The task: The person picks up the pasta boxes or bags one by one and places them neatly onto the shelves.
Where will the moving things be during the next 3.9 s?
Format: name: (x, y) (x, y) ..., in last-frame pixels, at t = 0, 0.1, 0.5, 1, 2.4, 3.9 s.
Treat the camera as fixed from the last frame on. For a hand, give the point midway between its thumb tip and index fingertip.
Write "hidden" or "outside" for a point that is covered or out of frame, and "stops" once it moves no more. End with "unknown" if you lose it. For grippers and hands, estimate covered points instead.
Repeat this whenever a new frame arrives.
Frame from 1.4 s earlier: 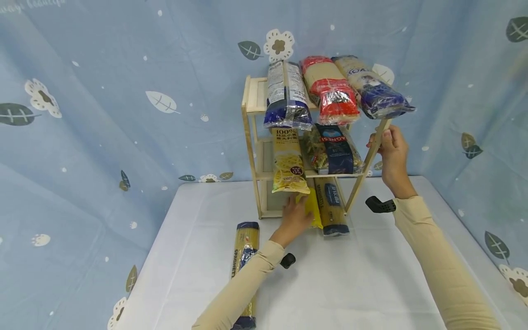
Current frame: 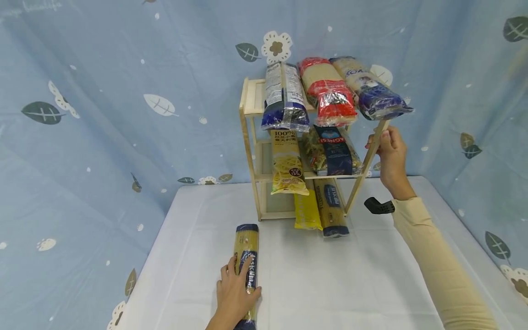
spaghetti pack with dark blue ends and label: (245, 277) (245, 276) (245, 276) (244, 276) (268, 258) hidden
left hand: (255, 273) (253, 275) (250, 275) (247, 273) (270, 255) unknown

